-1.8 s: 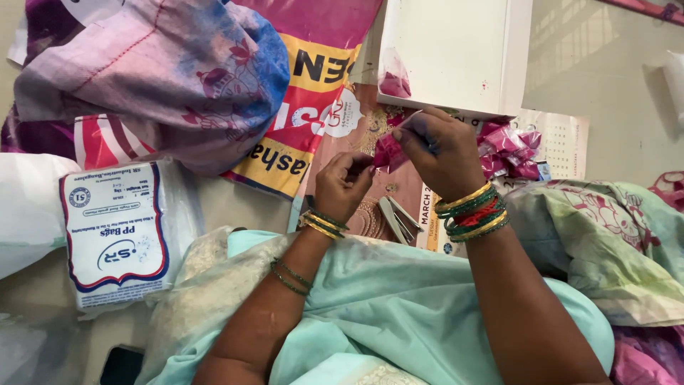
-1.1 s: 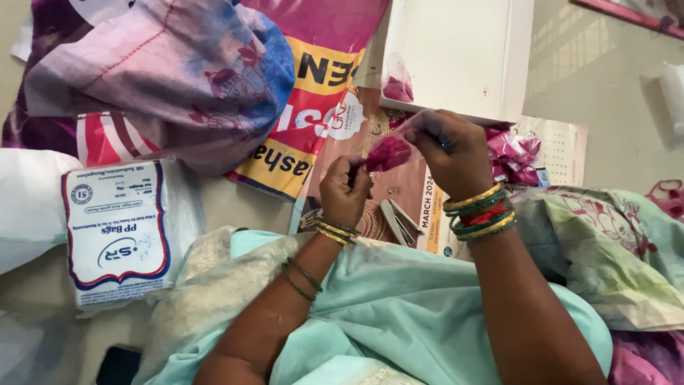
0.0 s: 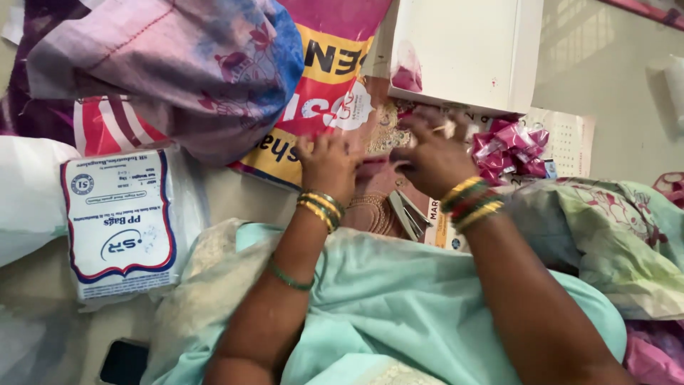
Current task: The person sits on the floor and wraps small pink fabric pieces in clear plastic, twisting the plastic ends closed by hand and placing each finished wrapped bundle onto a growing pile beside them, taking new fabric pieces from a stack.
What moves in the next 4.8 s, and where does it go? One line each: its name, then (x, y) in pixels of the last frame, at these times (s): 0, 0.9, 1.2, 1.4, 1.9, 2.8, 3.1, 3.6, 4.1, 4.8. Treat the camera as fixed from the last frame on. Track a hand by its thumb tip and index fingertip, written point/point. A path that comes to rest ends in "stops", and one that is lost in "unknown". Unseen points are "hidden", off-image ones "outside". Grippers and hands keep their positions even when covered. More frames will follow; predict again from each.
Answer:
small clear plastic pouch with pink contents: (373, 165) (379, 162) (378, 163) (383, 170) (376, 163) (355, 141) (347, 135) (360, 141) (355, 150) (372, 165)
left hand: (356, 160)/(359, 158) (358, 154)/(363, 155) (355, 162)/(365, 162) (362, 158)/(366, 158) (361, 132)/(345, 107) (352, 137)/(357, 124) (349, 136)/(350, 120) (347, 126)/(349, 124) (342, 130)/(345, 126) (357, 134)/(377, 140)
right hand: (398, 166)/(398, 162) (400, 159)/(401, 158) (400, 165)/(400, 162) (406, 164)/(410, 160) (397, 157)/(396, 147) (406, 139)/(406, 127) (378, 160)/(372, 152) (386, 153)/(382, 149) (382, 164)/(379, 165) (377, 189)/(384, 164)

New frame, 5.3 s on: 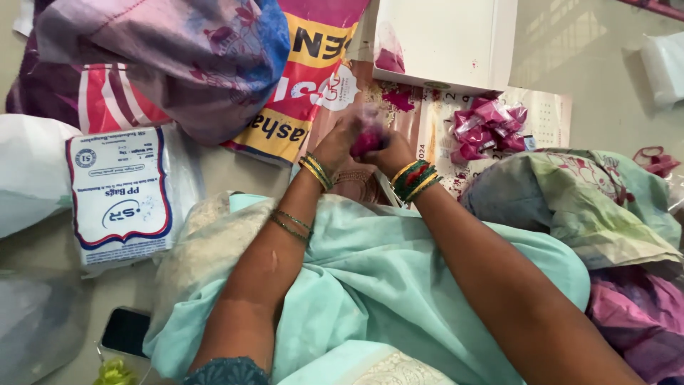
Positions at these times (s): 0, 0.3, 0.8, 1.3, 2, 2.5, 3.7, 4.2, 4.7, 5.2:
small clear plastic pouch with pink contents: (368, 139) (357, 143) (362, 148) (359, 147) (375, 129) (376, 124) (366, 135) (367, 142) stops
left hand: (360, 117)/(378, 113) (370, 163)/(350, 111) (347, 157)/(356, 126) (350, 135)/(356, 131) (347, 122)/(359, 126) (357, 133)/(358, 130) (372, 150)/(370, 107) (351, 142)/(359, 138) (355, 135)/(364, 129) (363, 123)/(361, 115)
right hand: (359, 159)/(360, 138) (371, 162)/(374, 141) (406, 126)/(388, 105) (376, 145)/(370, 136) (384, 110)/(379, 107) (391, 91)/(383, 91) (368, 140)/(368, 136) (385, 138)/(373, 129) (382, 147)/(381, 122) (365, 164)/(374, 118)

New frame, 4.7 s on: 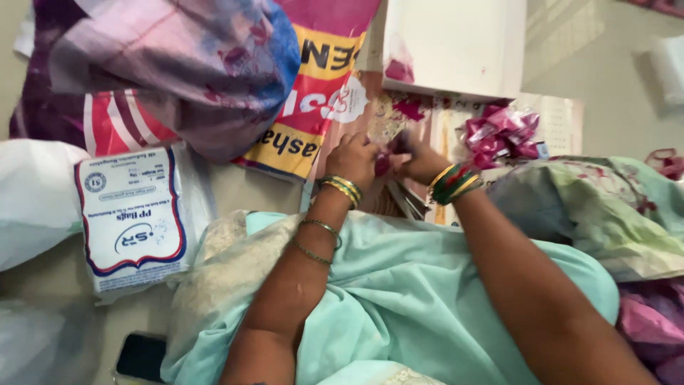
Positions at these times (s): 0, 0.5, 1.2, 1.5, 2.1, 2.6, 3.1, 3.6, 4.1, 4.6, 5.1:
small clear plastic pouch with pink contents: (382, 164) (386, 178) (386, 202) (415, 189) (385, 197) (379, 187) (371, 179) (378, 176) (375, 174) (376, 175) (367, 181)
left hand: (369, 157)/(379, 150) (384, 158)/(382, 150) (383, 152)/(372, 168) (405, 195)/(357, 147) (400, 212)/(352, 172) (388, 207)/(340, 174) (379, 196)/(334, 161) (379, 190)/(337, 158) (379, 189)/(355, 159) (382, 189)/(366, 168) (347, 178)/(349, 175)
right hand: (396, 167)/(395, 142) (384, 196)/(393, 148) (381, 223)/(398, 166) (414, 213)/(431, 153) (422, 200)/(416, 179) (408, 207)/(406, 176) (402, 187)/(400, 166) (401, 191)/(407, 165) (400, 184)/(402, 165) (397, 175)/(393, 164) (378, 178)/(380, 167)

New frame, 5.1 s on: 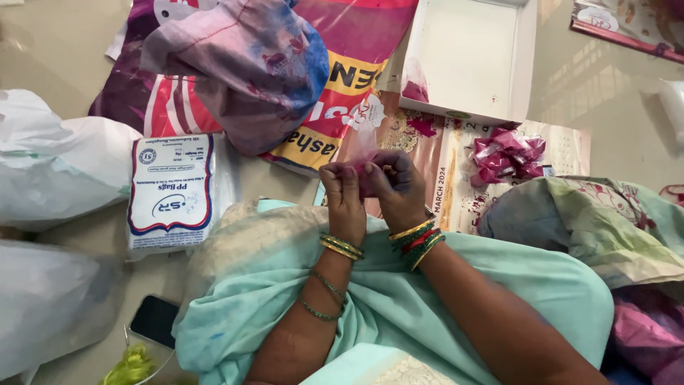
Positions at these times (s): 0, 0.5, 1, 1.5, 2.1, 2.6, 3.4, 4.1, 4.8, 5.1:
small clear plastic pouch with pink contents: (363, 173) (365, 180) (364, 183) (370, 189) (373, 199) (374, 200) (369, 202) (359, 213) (354, 210) (355, 209)
left hand: (348, 170)/(350, 171) (352, 168)/(353, 168) (345, 167)/(345, 167) (355, 167)/(355, 169) (369, 175)/(370, 173) (365, 172)/(369, 174) (353, 175)/(357, 178) (347, 189)/(348, 185) (343, 185)/(343, 182) (344, 187)/(342, 181)
right hand: (372, 168)/(374, 160) (369, 164)/(370, 163) (367, 169)/(369, 166) (370, 170)/(372, 155) (376, 165)/(376, 154) (373, 171)/(367, 168) (366, 172)/(371, 164) (358, 189)/(360, 183) (349, 195)/(358, 185) (356, 190)/(362, 181)

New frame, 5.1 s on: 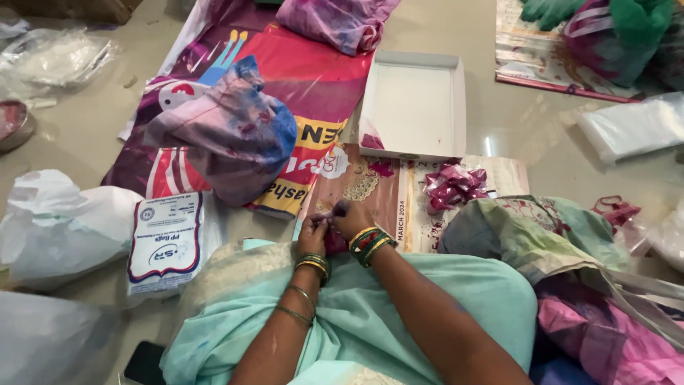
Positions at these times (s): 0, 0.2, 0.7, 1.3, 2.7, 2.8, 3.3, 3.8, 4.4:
small clear plastic pouch with pink contents: (335, 237) (334, 235) (335, 234) (340, 230) (342, 219) (341, 219) (342, 218) (340, 217) (341, 213)
left hand: (325, 220)/(323, 215) (324, 219)/(321, 213) (325, 217)/(325, 213) (330, 214)/(327, 208) (334, 206)/(339, 203) (332, 205)/(336, 206) (335, 206)/(332, 201) (333, 205)/(337, 202) (337, 203)/(339, 198)
right hand: (331, 219)/(336, 211) (333, 217)/(335, 208) (334, 217)/(336, 210) (340, 215)/(339, 211) (345, 205)/(343, 200) (345, 203)/(337, 201) (340, 206)/(340, 202) (345, 204)/(342, 199) (342, 198)/(339, 192)

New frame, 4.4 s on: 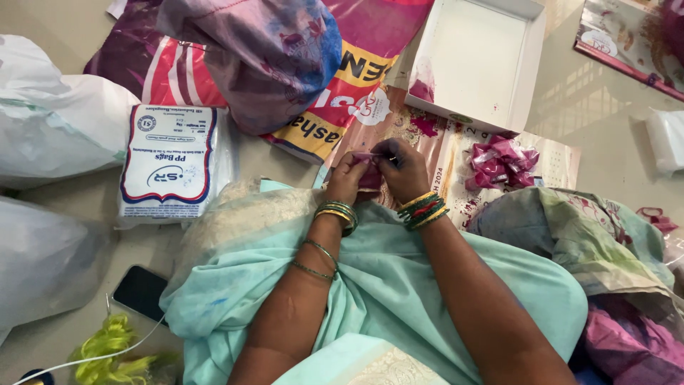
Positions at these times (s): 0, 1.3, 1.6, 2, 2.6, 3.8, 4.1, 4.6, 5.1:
small clear plastic pouch with pink contents: (370, 174) (374, 166) (374, 161) (376, 163) (372, 158) (373, 163) (374, 168) (386, 166) (393, 165)
metal stapler: hidden (404, 196) (404, 196) (404, 196) (404, 196) (404, 196) (406, 180) (413, 156) (416, 155)
left hand: (365, 162)/(368, 156) (364, 151)/(368, 146) (358, 142)/(365, 143) (372, 147)/(374, 147) (369, 149)/(370, 142) (369, 150)/(368, 148) (371, 154)/(368, 150) (385, 164)/(383, 157) (392, 166)/(389, 158)
right hand: (379, 160)/(377, 151) (383, 153)/(382, 146) (387, 156)/(385, 149) (384, 155)/(386, 152) (398, 140)/(392, 134) (403, 177)/(415, 174) (400, 178)/(413, 172) (440, 125)/(433, 135) (453, 119)/(435, 138)

